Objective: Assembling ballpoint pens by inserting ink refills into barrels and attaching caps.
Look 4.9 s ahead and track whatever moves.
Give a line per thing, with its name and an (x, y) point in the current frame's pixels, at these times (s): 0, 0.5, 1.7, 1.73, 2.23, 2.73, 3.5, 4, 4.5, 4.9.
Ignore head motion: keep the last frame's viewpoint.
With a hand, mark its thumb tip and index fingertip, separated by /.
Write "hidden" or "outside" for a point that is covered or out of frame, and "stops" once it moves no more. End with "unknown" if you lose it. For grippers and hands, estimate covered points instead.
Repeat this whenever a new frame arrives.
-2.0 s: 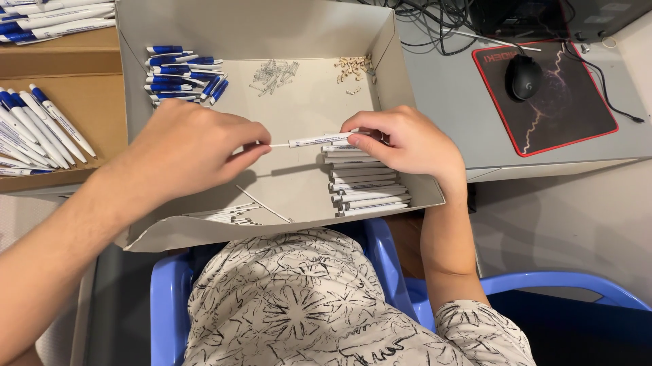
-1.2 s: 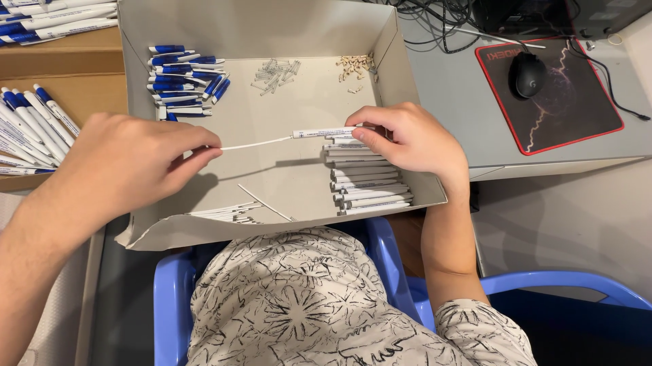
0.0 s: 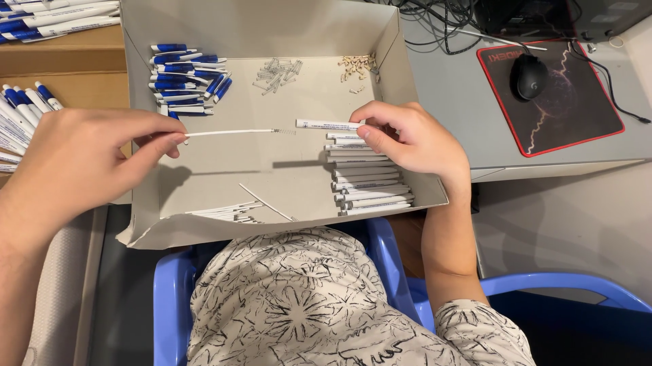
white printed pen barrel: (331, 125) (344, 140) (349, 147) (349, 147) hidden hidden hidden hidden hidden hidden
thin white ink refill: (230, 132) (223, 129) (255, 145) (258, 146) (250, 163) (241, 198) stops
small metal spring: (284, 131) (278, 125) (306, 146) (308, 147) hidden hidden (332, 124) (332, 124) (332, 124) hidden
white printed pen barrel: hidden hidden hidden hidden hidden hidden (77, 136) (74, 85) (132, 47) (312, 129)
left hand: (170, 135)/(176, 138) (162, 134)/(168, 138) (199, 148)/(204, 153) (200, 148)/(205, 154) (197, 162)/(196, 171) (204, 190)/(188, 193) (71, 131)/(88, 117) (77, 90)/(79, 78) (124, 76)/(160, 46) (264, 145)/(298, 120)
right hand: (360, 130)/(354, 130) (372, 135)/(361, 132) (328, 161)/(329, 136) (321, 160)/(323, 133) (305, 142)/(306, 145) (304, 52)/(318, 63) (314, 206)/(326, 210) (309, 246)/(314, 251) (292, 186)/(336, 198) (320, 144)/(310, 111)

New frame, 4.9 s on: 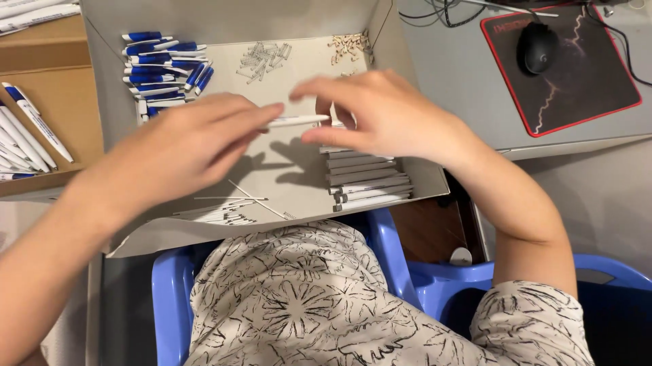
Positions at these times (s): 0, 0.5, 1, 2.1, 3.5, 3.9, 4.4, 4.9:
left hand: (246, 141)/(279, 112) (225, 136)/(237, 122) (228, 137)/(243, 115) (235, 139)/(244, 128) (240, 142)/(247, 138) (238, 136)/(223, 153) (234, 128)/(239, 130) (235, 134)/(243, 125)
right hand: (304, 138)/(292, 102) (325, 120)/(325, 128) (324, 122)/(331, 133) (323, 128)/(318, 127) (325, 118)/(329, 131) (324, 120)/(327, 128) (324, 122)/(327, 126) (324, 121)/(335, 134)

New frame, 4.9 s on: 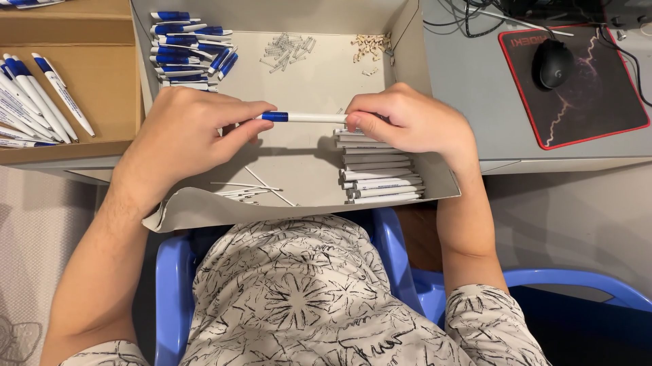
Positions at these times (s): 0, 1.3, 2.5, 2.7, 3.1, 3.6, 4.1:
left hand: (264, 123)/(271, 115) (268, 133)/(273, 132) stops
right hand: (351, 117)/(360, 131) (350, 120)/(359, 134) (350, 120)/(360, 132) (351, 120)/(354, 131) (350, 119)/(359, 130) (349, 125)/(347, 122) (349, 128)/(348, 125)

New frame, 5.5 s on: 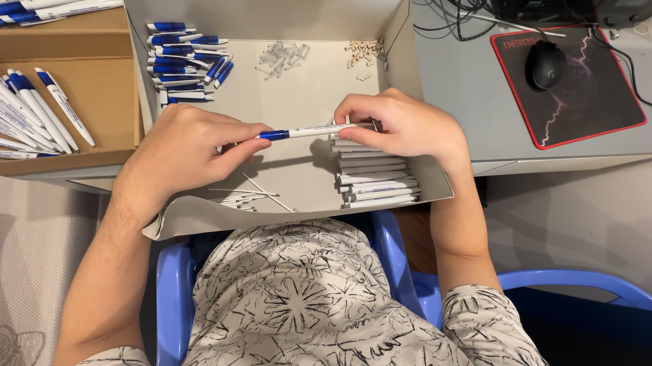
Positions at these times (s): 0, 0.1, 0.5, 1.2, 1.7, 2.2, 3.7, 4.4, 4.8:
white printed pen barrel: (325, 130) (326, 129) (327, 127) (326, 124) (329, 116) (344, 109) (354, 99) (348, 105) (348, 107)
blue pen cap with white clip: (273, 135) (274, 135) (275, 135) (276, 131) (273, 121) (286, 112) (226, 67) hidden hidden
left hand: (263, 141)/(272, 137) (263, 140)/(272, 137) (265, 146)/(272, 128) (255, 127)/(252, 142) (253, 117)/(230, 145) (270, 102)/(254, 137) (212, 71)/(220, 55) (119, 20)/(127, 23) (263, 180)/(263, 169)
right hand: (343, 132)/(344, 129) (342, 134)/(345, 126) (343, 130)/(346, 123) (343, 128)/(345, 122) (350, 121)/(349, 112) (368, 112)/(368, 103) (375, 109)/(375, 104) (370, 112)/(370, 109) (373, 113)/(364, 112)

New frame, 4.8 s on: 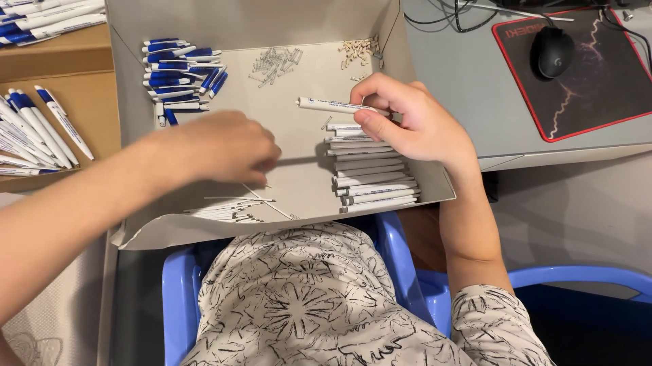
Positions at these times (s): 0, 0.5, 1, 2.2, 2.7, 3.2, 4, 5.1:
white printed pen barrel: (334, 106) (339, 93) (336, 90) (323, 134) (321, 131) (321, 130) (331, 138) (343, 145)
thin white ink refill: hidden hidden hidden (284, 141) (271, 128) (253, 137) (235, 137) (256, 150)
small metal spring: hidden hidden hidden hidden hidden (280, 130) (263, 130) (284, 148)
left hand: (256, 183)/(256, 172) (292, 104)/(280, 108) (346, 35)/(355, 44) (266, 144)/(276, 151) (236, 129)/(248, 132) (207, 144)/(211, 150) (185, 150)/(192, 153) (206, 157)/(206, 171)
right hand: (360, 110)/(351, 109) (363, 103)/(365, 103) (363, 101)/(364, 103) (345, 130)/(337, 128) (343, 137)/(344, 132) (343, 136)/(344, 129) (350, 140)/(347, 134) (351, 157)/(353, 146)

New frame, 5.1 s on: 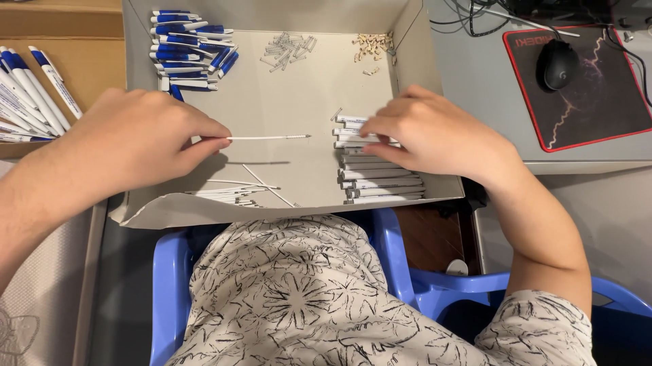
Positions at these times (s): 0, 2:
thin white ink refill: (265, 137) (238, 184)
left hand: (217, 139)/(214, 154) (57, 100)/(47, 72)
right hand: (365, 151)/(366, 140) (345, 103)/(347, 111)

